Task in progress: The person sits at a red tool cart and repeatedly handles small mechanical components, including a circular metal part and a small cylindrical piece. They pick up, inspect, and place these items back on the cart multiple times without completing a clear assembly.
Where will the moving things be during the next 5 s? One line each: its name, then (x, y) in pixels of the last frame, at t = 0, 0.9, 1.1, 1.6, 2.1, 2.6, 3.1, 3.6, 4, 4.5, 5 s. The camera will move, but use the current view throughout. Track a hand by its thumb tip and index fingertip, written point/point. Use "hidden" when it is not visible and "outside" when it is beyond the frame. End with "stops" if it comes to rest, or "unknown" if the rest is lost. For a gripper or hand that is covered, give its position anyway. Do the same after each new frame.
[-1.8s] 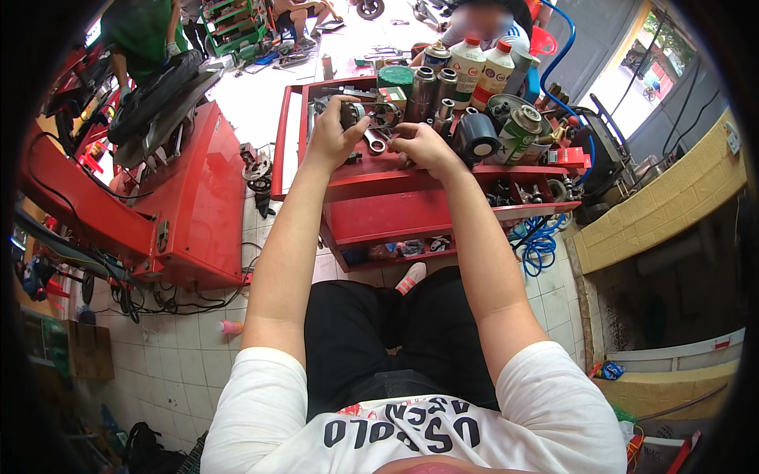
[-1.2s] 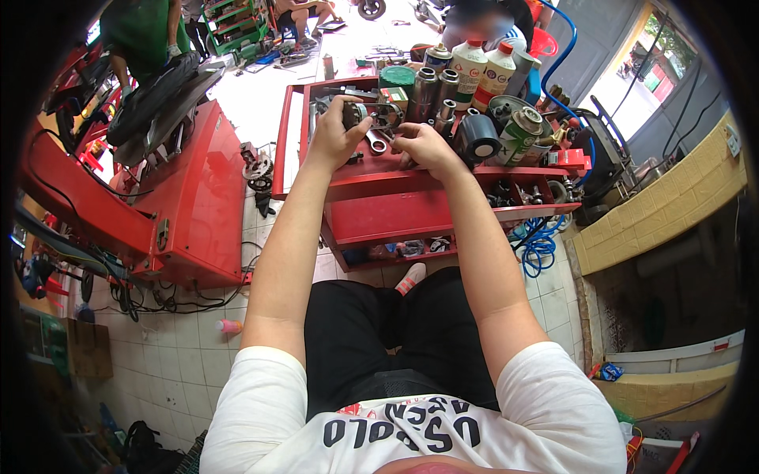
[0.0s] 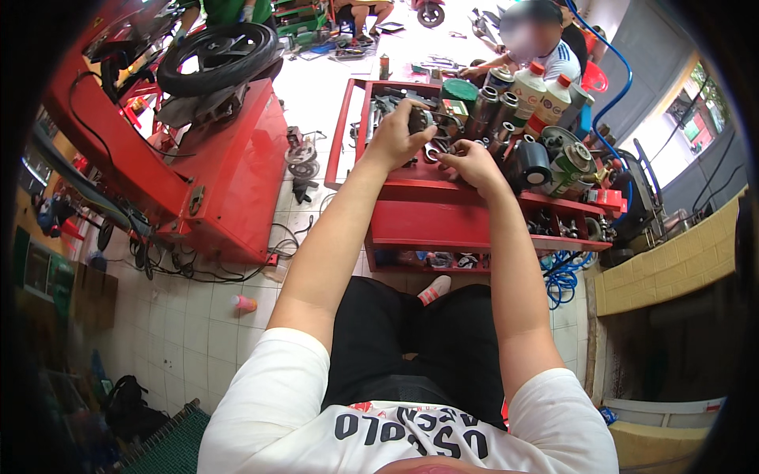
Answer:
metal cylindrical assembly with round flange: (429, 122) (430, 121) (430, 123) (428, 120) (424, 114) (423, 117) (430, 125) (437, 137) (434, 142) (439, 142) (440, 142)
left hand: (436, 129)/(422, 111) (438, 129)/(422, 109) (437, 129)/(422, 110) (437, 127)/(422, 109) (431, 120)/(414, 105) (431, 122)/(414, 107) (435, 128)/(421, 112) (436, 137)/(424, 124) (435, 150)/(423, 140) (434, 157)/(426, 144) (431, 158)/(425, 132)
right hand: (437, 158)/(445, 158) (440, 156)/(443, 160) (437, 158)/(448, 162) (438, 165)/(451, 165) (440, 170)/(456, 171) (440, 173)/(457, 176) (443, 147)/(456, 135) (459, 134)/(455, 140) (459, 138)/(459, 134) (461, 137)/(461, 133) (462, 143)/(461, 129)

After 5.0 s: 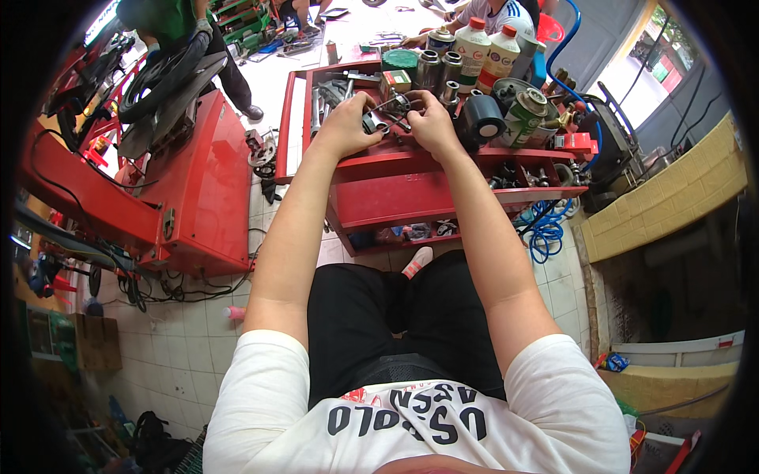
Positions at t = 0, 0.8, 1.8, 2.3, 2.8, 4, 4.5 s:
metal cylindrical assembly with round flange: (388, 115) (388, 112) (387, 117) (397, 110) (390, 108) (370, 95) (370, 90)
left hand: (381, 133)/(371, 108) (383, 139)/(378, 112) (380, 133)/(381, 110) (369, 123)/(377, 106) (367, 121)/(370, 106) (373, 109)/(358, 91) (372, 107)/(355, 90)
right hand: (411, 112)/(408, 97) (407, 118)/(408, 91) (404, 123)/(406, 99) (399, 120)/(405, 100) (401, 114)/(409, 96) (396, 152)/(391, 150) (403, 136)/(400, 128)

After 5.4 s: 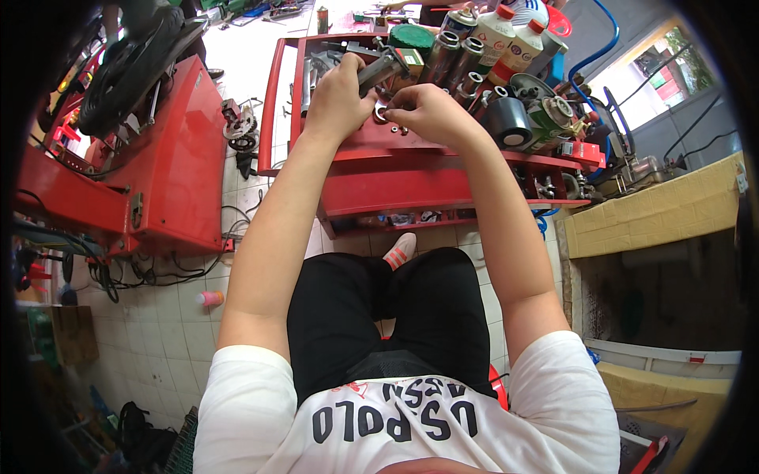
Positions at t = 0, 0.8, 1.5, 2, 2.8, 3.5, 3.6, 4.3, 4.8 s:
metal cylindrical assembly with round flange: (378, 70) (364, 75) (363, 74) (349, 75) (346, 61) (347, 64) stops
dark cylinder with white circle on its end: (508, 123) (508, 123) (508, 123) (508, 123) (450, 139) (490, 111) (491, 115) (539, 160) (533, 167)
left hand: (376, 89)/(361, 67) (365, 93)/(352, 72) (368, 93)/(356, 69) (371, 91)/(350, 66) (362, 82)/(337, 59) (363, 82)/(341, 60) stops
right hand: (390, 118)/(390, 113) (558, 158)/(550, 154) (593, 183)/(590, 176) (418, 81)/(421, 75) (368, 139)/(387, 95) (513, 94)/(495, 61) (517, 96)/(500, 65) (545, 124)/(526, 91) (540, 131)/(523, 99)

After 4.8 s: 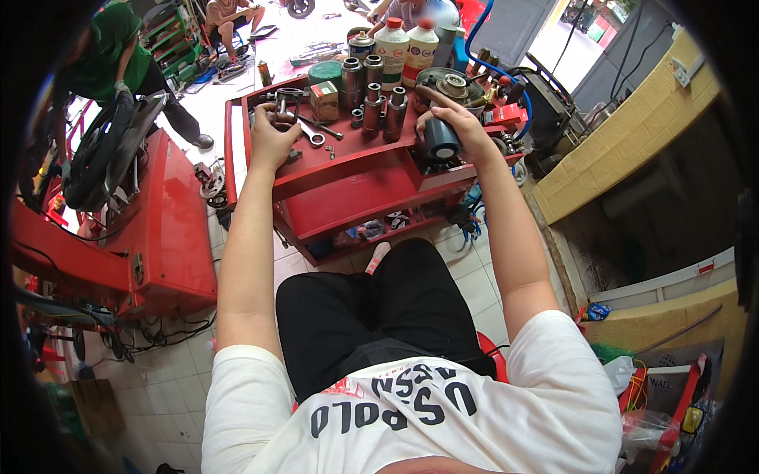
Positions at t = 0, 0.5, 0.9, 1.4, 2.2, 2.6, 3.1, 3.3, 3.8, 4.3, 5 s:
metal cylindrical assembly with round flange: (283, 111) (285, 114) (284, 113) (282, 115) (285, 116) (288, 118) (288, 117) (282, 118) (292, 119) (300, 115) (304, 122)
dark cylinder with white circle on its end: (440, 139) (452, 129) (453, 132) (438, 161) (431, 152) stops
left hand: (297, 123)/(278, 109) (298, 124)/(281, 111) (298, 126)/(281, 112) (298, 126)/(281, 113) (301, 127)/(282, 113) (302, 129)/(284, 112) (302, 129)/(285, 114) (297, 130)/(280, 115) (303, 132)/(285, 115) (307, 135)/(293, 117) (301, 137)/(298, 126)
right hand: (436, 108)/(419, 90) (447, 101)/(427, 98) (449, 109)/(429, 92) (431, 135)/(412, 120) (427, 120)/(410, 119) (440, 106)/(418, 108) (421, 121)/(419, 107) (360, 119)/(364, 106) (314, 105)/(316, 107) (303, 111)/(314, 96) (306, 117)/(313, 105)

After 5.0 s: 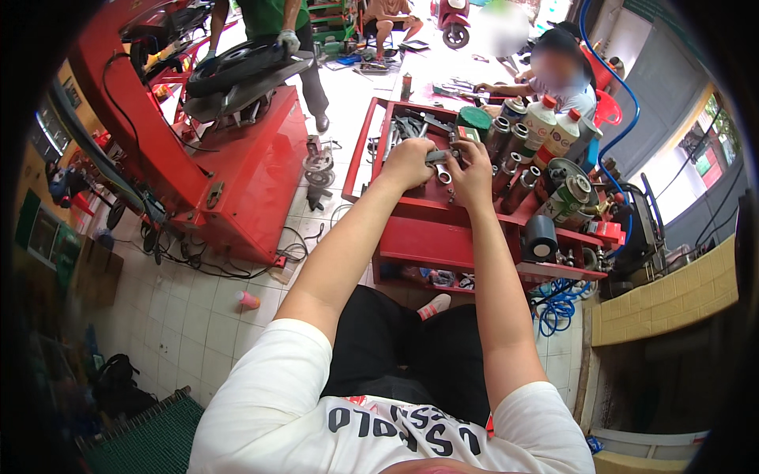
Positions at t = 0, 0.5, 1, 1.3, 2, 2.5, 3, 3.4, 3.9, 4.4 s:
metal cylindrical assembly with round flange: (441, 155) (444, 157) (439, 149) (432, 146) (429, 142) (434, 145) stops
left hand: (431, 167)/(433, 156) (444, 169)/(437, 165) (447, 164)/(428, 140) (445, 163)/(425, 132) (435, 159)/(426, 135) stops
right hand: (446, 153)/(456, 144) (454, 150)/(460, 145) (450, 151)/(456, 146) (452, 149)/(456, 147) (449, 149)/(449, 156) (448, 150)/(449, 156) (451, 150)/(448, 157) (451, 149)/(446, 155) (449, 150)/(446, 160) (450, 149)/(445, 162)

